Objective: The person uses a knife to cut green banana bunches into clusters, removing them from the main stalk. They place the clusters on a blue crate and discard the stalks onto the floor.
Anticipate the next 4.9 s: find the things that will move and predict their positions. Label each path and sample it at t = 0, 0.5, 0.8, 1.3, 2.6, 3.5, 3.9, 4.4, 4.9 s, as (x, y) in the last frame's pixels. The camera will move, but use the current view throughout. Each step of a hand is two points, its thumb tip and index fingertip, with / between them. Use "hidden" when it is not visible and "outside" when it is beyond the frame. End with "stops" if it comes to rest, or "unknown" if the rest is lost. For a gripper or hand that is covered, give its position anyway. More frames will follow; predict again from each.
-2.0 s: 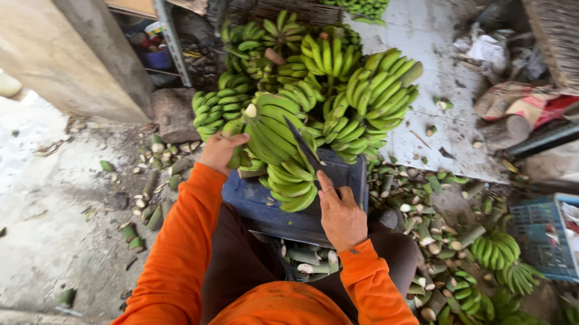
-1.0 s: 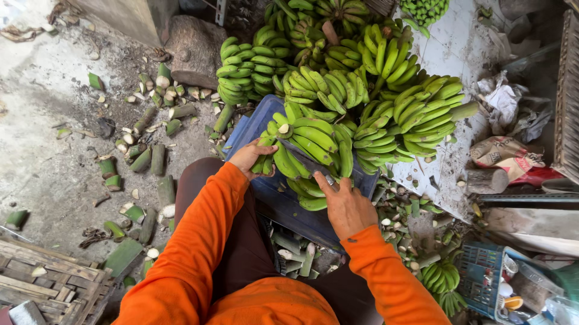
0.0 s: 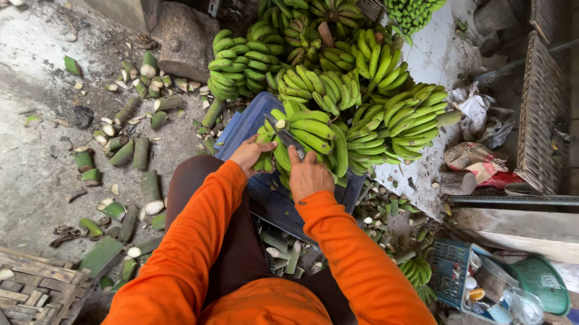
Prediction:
knife: (291, 144) (294, 148) (299, 153) (304, 156) (298, 144) (341, 173) (350, 182) (353, 148) (425, 181)
green banana bunch on its stalk: (303, 144) (306, 153) (308, 156) (308, 156) (301, 148) (304, 144) (310, 149) (310, 143) (303, 135)
left hand: (274, 141)/(266, 133) (277, 143)/(280, 140) (280, 148)/(277, 141) (283, 149)/(278, 142) (277, 143)/(277, 138) (306, 150)/(297, 124) (320, 161)/(311, 134) (323, 167)/(316, 141) (338, 180)/(341, 162)
right hand: (301, 170)/(294, 146) (310, 184)/(300, 158) (318, 195)/(305, 164) (327, 198)/(310, 168) (308, 170)/(297, 147) (350, 219)/(349, 195) (356, 226)/(358, 201) (353, 187)/(359, 163) (394, 223)/(388, 212)

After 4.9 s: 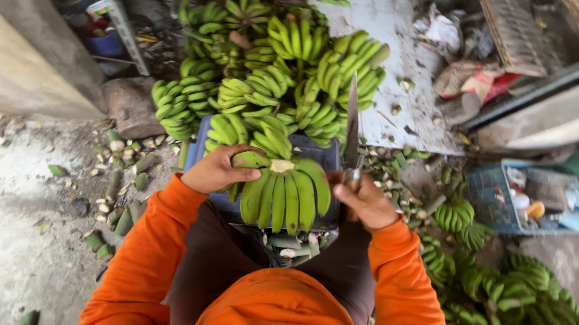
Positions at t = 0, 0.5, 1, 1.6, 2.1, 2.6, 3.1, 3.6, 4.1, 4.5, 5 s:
knife: (352, 140) (432, 235) outside (390, 238) (343, 215) (333, 183) (288, 135) (305, 134) (294, 123) (334, 157) (308, 193)
green banana bunch on its stalk: (249, 140) (249, 140) (249, 140) (259, 161) (252, 169) (251, 180) (256, 187) (260, 161) (259, 138) (255, 149) (255, 146)
large green banana cluster: (283, 191) (355, 246) outside hidden hidden hidden hidden hidden hidden hidden hidden
left hand: (257, 176)/(263, 158) (340, 218)/(347, 202) (263, 167)/(251, 139) (273, 181)/(258, 150) (304, 171)/(287, 159) (278, 200)/(273, 197) (222, 173)/(203, 174) (214, 130)/(223, 128) (265, 152)/(253, 146) (273, 169)/(262, 156) (285, 162)/(254, 145)
right hand: (339, 190)/(336, 182) (392, 267)/(390, 250) outside (379, 245)/(378, 243) (338, 235)/(333, 230) (312, 212)/(317, 207) (275, 173)/(299, 155) (282, 171)/(308, 157) (273, 160)/(297, 151) (323, 172)/(334, 172) (330, 215)/(325, 197)

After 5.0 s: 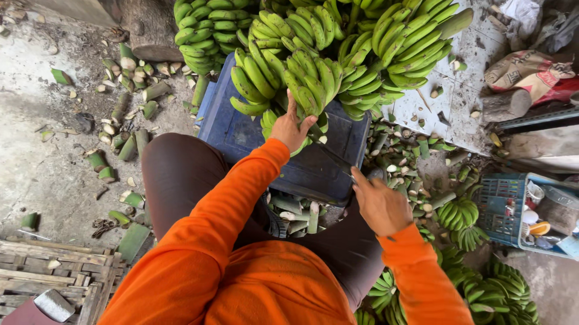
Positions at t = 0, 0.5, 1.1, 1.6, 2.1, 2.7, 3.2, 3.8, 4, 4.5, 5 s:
knife: (337, 160) (326, 146) (322, 144) (320, 141) (344, 139) (334, 143) (386, 115) (379, 190) (367, 188) (367, 197) (365, 194)
green banana bunch on its stalk: (285, 90) (288, 88) (287, 88) (283, 87) (288, 87) (289, 86) (289, 86) (275, 111) (285, 121) (290, 122) (296, 125)
small green banana cluster: hidden hidden hidden hidden hidden hidden hidden hidden (323, 182) (343, 182) (349, 175)
left hand: (316, 117)/(284, 89) (318, 118)/(286, 91) (320, 118)/(288, 89) (320, 117)/(289, 91) (318, 119)/(292, 96) (322, 116)/(294, 101) (321, 117)/(295, 103) (311, 177)/(304, 152) (318, 185)/(312, 155) (340, 190)/(336, 162) (341, 184)/(337, 154)
right hand: (356, 190)/(356, 169) (345, 158)/(338, 148) (335, 157)/(334, 150) (331, 161)/(332, 153) (356, 164)/(354, 149) (344, 170)/(338, 150) (388, 149)/(391, 131) (374, 215)/(387, 203) (370, 229)/(380, 211) (368, 241)/(375, 222) (371, 232)/(374, 213)

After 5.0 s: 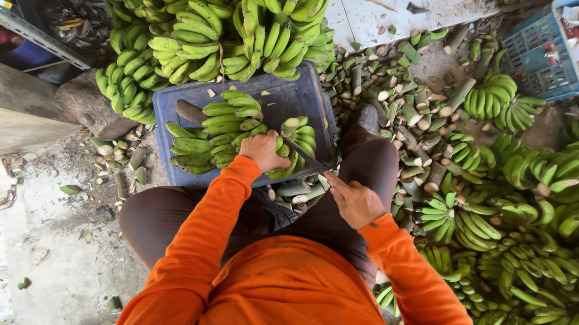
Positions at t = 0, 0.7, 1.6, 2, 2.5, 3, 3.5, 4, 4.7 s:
knife: (309, 160) (293, 145) (281, 140) (298, 124) (305, 165) (300, 151) (285, 128) (307, 132) (315, 143)
small green banana cluster: (294, 149) (293, 143) (292, 137) (289, 151) (298, 146) (298, 143) stops
left hand: (289, 162)/(274, 137) (285, 161)/(269, 133) (281, 157)/(264, 133) (289, 170)/(272, 149) (294, 169)/(276, 148) (297, 169)/(282, 151) stops
right hand: (334, 191)/(327, 172) (308, 171)/(299, 147) (290, 164)/(290, 149) (310, 162)/(310, 141) (330, 189)/(322, 172) (321, 178)/(316, 158) (307, 157)/(305, 137) (322, 152)/(323, 155) (326, 159)/(326, 138)

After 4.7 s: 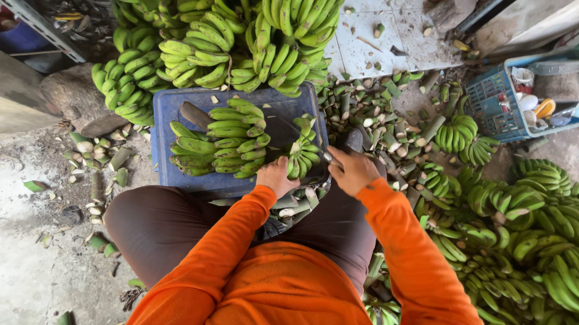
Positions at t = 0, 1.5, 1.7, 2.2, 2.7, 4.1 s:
knife: (318, 150) (273, 166) (271, 163) (278, 159) (275, 146) (267, 126)
green banana bunch on its stalk: (222, 139) (222, 133) (224, 131) (228, 127) (226, 121) (221, 122)
left hand: (297, 179)/(284, 160) (230, 162)/(225, 147) (233, 158)/(224, 141) (244, 154)/(235, 134) (253, 145)/(246, 134) (255, 133)/(252, 132)
right hand: (328, 165)/(328, 146) (311, 196)/(297, 174) (308, 194)/(293, 172) (309, 190)/(298, 167) (301, 181)/(287, 149) (288, 164)/(278, 131)

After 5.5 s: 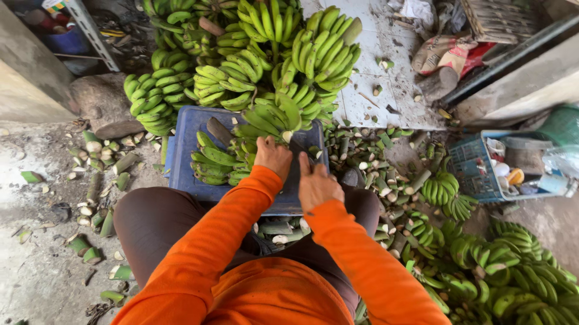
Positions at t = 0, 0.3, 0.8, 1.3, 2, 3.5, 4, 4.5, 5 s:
knife: (299, 150) (300, 148) (350, 184) (304, 151) (326, 140) (312, 170) (308, 168) (312, 168) (312, 172)
green banana bunch on its stalk: (244, 143) (244, 141) (247, 140) (254, 141) (255, 141) (257, 147) stops
left hand: (280, 157)/(277, 157) (279, 159)/(276, 157) (270, 162)/(268, 156) (269, 165)/(269, 152) (267, 167)/(267, 153) (263, 168)/(266, 153) (264, 168)/(267, 152) (263, 165)/(265, 151) (261, 164)/(266, 148)
right hand: (310, 183)/(305, 152) (313, 180)/(306, 150) (350, 193)/(356, 178) (321, 170)/(319, 158) (344, 172)/(343, 157) (332, 195)/(329, 182) (327, 188)/(323, 178) (326, 188)/(324, 170) (333, 193)/(327, 183)

